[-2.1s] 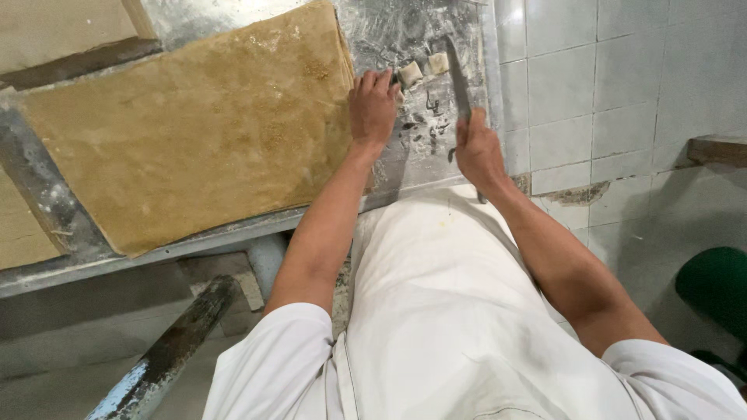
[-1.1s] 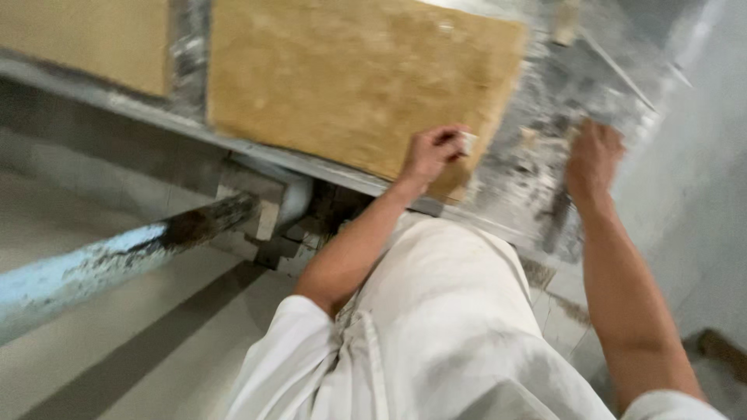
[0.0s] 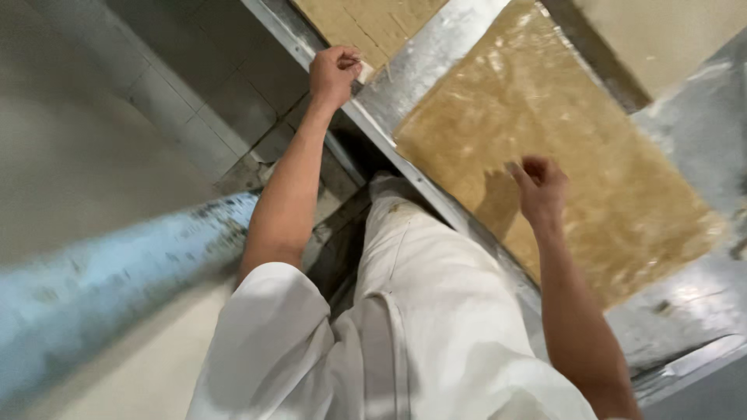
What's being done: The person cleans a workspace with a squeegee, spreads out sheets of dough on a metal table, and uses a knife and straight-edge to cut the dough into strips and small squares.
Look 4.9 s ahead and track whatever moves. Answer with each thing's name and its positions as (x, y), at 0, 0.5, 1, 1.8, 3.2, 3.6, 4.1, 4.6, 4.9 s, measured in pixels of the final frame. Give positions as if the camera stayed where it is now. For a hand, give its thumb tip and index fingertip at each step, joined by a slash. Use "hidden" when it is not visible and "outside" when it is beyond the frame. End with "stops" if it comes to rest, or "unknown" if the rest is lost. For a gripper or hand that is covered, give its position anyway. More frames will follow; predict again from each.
small floured dough square: (364, 72) (358, 59) (363, 62) (359, 60) stops
left hand: (359, 64)/(355, 52) (345, 46)/(363, 34) (345, 50)/(357, 36) (346, 48)/(357, 40) (524, 257)/(533, 238) (567, 265)/(579, 248) (638, 370)/(647, 352) (620, 320)/(626, 294) (597, 323)/(590, 287)
right hand: (514, 166)/(525, 163) (370, 60)/(375, 47) (368, 86)/(370, 52) (360, 74)/(369, 56) (591, 304)/(595, 300) (601, 351)/(612, 357) (638, 363)/(671, 369) (664, 362)/(685, 360) (657, 316)/(666, 301)

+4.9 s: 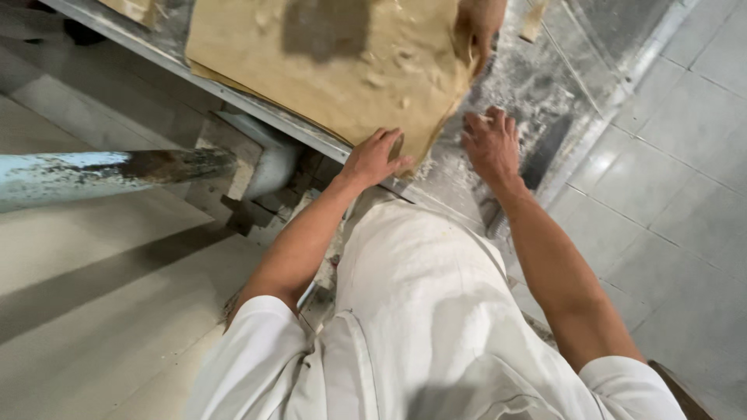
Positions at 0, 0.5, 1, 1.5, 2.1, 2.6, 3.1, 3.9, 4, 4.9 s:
large steel knife: (539, 161) (539, 161) (539, 161) (539, 161) (539, 161) (539, 161) (539, 161) (549, 160) (564, 140) (611, 53)
long clear plastic straight-edge: (584, 47) (584, 47) (584, 47) (584, 47) (584, 47) (584, 47) (584, 47) (584, 47) (584, 47) outside
left hand: (408, 160)/(397, 130) (317, 70)/(288, 40) (310, 12)/outside (255, 38)/(222, 12) (287, 3)/outside (357, 91)/(366, 40) (353, 120)/(361, 58) (450, 159)/(452, 115) (480, 171)/(488, 130) (289, 28)/(254, 4)
right hand: (471, 132)/(474, 114) (430, 89)/(446, 61) (388, 56)/(409, 24) (383, 64)/(405, 27) (370, 44)/(395, 4) (387, 71)/(418, 33) (379, 134)/(387, 101) (534, 202)/(546, 205) (547, 188)/(562, 193) (588, 124)/(592, 114)

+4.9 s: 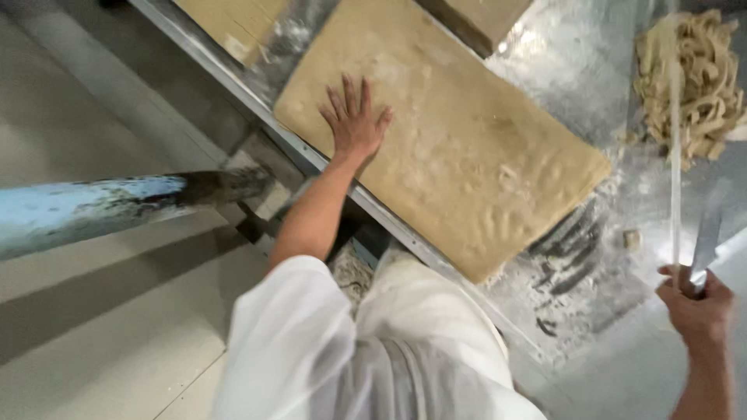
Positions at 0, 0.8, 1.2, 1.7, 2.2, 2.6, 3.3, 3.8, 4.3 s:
large steel knife: (705, 239) (562, 155) (571, 125) (592, 108) (631, 145) (643, 130) outside (462, 39) (524, 92)
long clear plastic straight-edge: (673, 146) (482, 49) (469, 63) (465, 90) (463, 88) (465, 84) (473, 85) stops
left hand: (391, 117)/(363, 85) (457, 11)/(464, 4) (446, 37)/(442, 23) unknown
right hand: (660, 289)/(666, 281) (611, 170)/(615, 172) (576, 158)/(586, 157) (591, 153)/(609, 160) (593, 177)/(603, 175) (611, 166)/(625, 167) outside (410, 9)/outside (555, 125)/(529, 89)

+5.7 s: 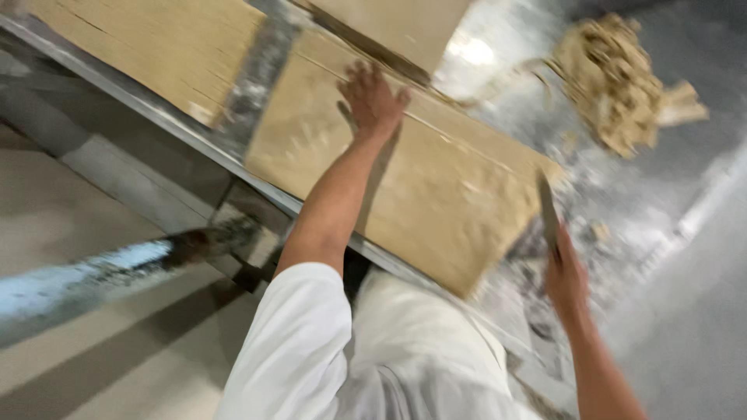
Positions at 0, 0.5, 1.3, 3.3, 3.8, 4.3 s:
large steel knife: (550, 219) (533, 318) (629, 162) (584, 149) (579, 157) (578, 162)
long clear plastic straight-edge: (423, 107) (423, 107) (423, 107) (416, 127) (421, 133) (414, 135)
long thin dough trimmings: (473, 100) (495, 102) (554, 100) (567, 105) stops
left hand: (405, 94)/(370, 63) (411, 82)/(403, 70) (590, 131)/(588, 114) (392, 83)/(379, 62) unknown
right hand: (550, 255)/(562, 227) (520, 334)/(547, 316) (593, 167)/(617, 172) (559, 184)/(567, 186) (539, 182)/(545, 186) (541, 190)/(549, 192)

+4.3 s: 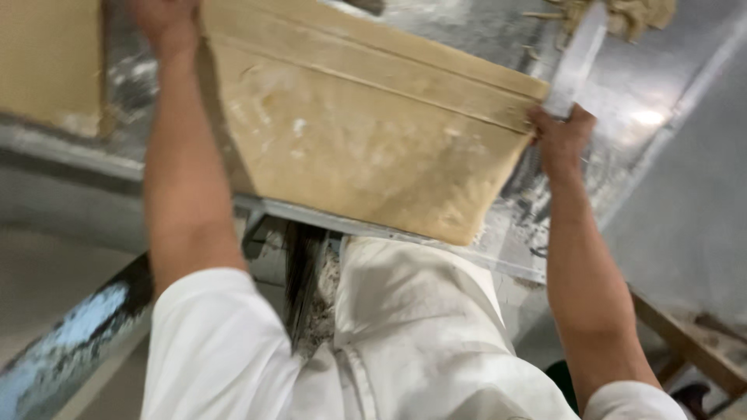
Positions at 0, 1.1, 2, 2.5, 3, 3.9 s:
large steel knife: (574, 68) (571, 58) (445, 0) hidden hidden (428, 53)
long clear plastic straight-edge: (368, 68) (367, 59) (398, 44) stops
right hand: (534, 110)/(543, 111) (535, 104)/(572, 92) (463, 43)/(466, 32) outside (286, 7)/outside (468, 83)/(467, 56)

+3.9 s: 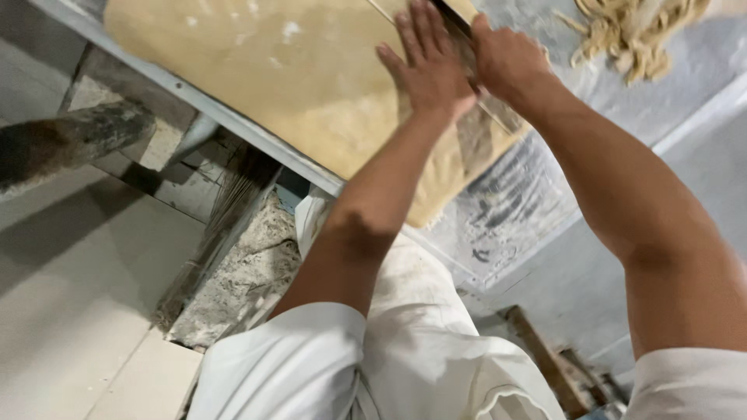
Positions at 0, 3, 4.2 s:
large steel knife: (453, 18) (571, 96) (539, 137)
long clear plastic straight-edge: (426, 29) (411, 3) (383, 40)
left hand: (478, 89)/(425, 8) outside outside
right hand: (480, 67)/(488, 38) (548, 110)/(555, 109) (508, 150)/(538, 149)

